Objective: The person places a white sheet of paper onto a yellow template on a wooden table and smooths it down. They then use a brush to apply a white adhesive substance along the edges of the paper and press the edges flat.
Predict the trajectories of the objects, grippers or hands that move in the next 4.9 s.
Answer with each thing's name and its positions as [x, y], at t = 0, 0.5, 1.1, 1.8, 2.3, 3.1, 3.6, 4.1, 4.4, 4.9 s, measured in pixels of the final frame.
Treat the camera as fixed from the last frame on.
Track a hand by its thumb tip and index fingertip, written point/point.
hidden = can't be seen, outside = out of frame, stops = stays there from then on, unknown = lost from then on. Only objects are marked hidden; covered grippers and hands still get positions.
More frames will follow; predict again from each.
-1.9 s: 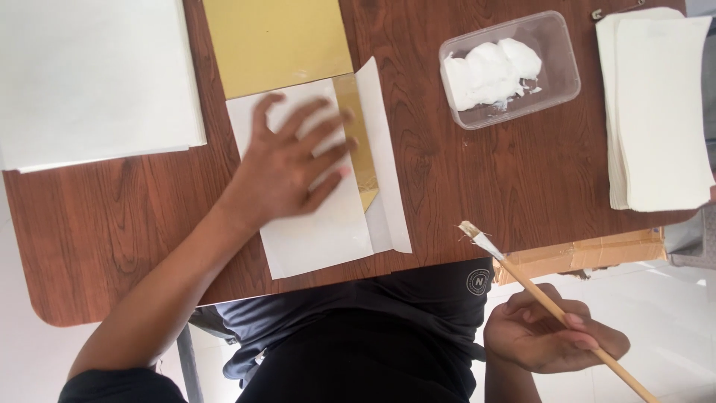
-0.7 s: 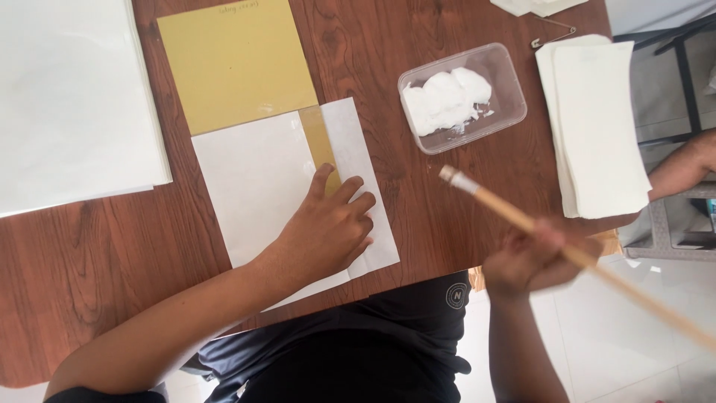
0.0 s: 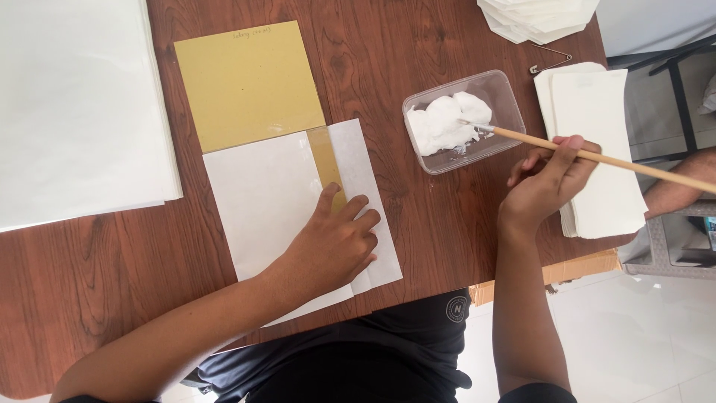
wooden-handled glue brush: [593, 156] [561, 143] [587, 182] [504, 356] [499, 352] [521, 299] [503, 298] [487, 276] [497, 270] [451, 166]
left hand: [368, 257]/[366, 241] [370, 258]/[366, 241] [372, 250]/[355, 243] [373, 274]/[359, 241] [374, 274]/[359, 242] [368, 270]/[364, 236] stops
right hand: [584, 143]/[556, 141] [559, 132]/[535, 133] [591, 172]/[565, 175] [483, 334]/[472, 322] [492, 341]/[483, 331] [496, 276]/[487, 271] [473, 273]/[459, 266] [454, 246]/[445, 239] [450, 238]/[442, 230] [412, 147]/[406, 146]

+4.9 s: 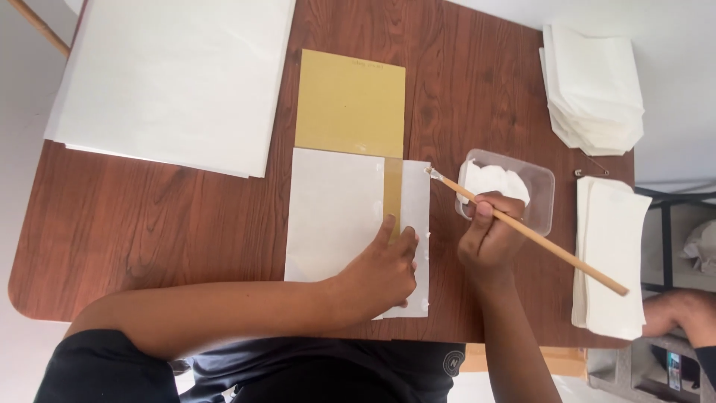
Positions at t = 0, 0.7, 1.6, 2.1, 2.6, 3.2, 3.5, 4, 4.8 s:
wooden-handled glue brush: [526, 231] [528, 227] [597, 240] [603, 227] [561, 186] stops
left hand: [399, 298]/[405, 266] [403, 297]/[405, 265] [405, 303]/[407, 259] [403, 299]/[409, 266] [402, 299]/[409, 266] [414, 294]/[416, 262] [358, 216]/[359, 202] [330, 220]/[342, 192] [354, 235]/[372, 198]
right hand: [491, 204]/[480, 201] [492, 200]/[484, 197] [600, 229]/[580, 234] [598, 220]/[583, 220] [549, 180]/[548, 199] [521, 259]/[497, 270] [479, 266]/[434, 276] [439, 287]/[418, 270] [423, 262]/[414, 250]

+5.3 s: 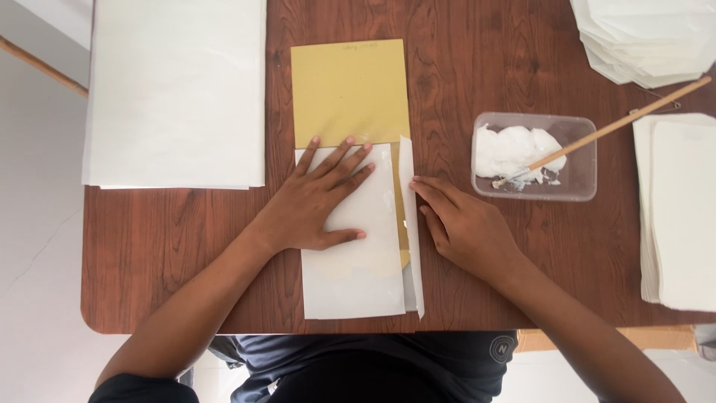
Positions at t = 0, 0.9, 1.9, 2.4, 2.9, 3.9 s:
right hand: [423, 205]/[412, 191] [412, 218]/[404, 180] [407, 220]/[392, 182] [402, 217]/[383, 187] [403, 219]/[380, 194] [402, 221]/[379, 195]

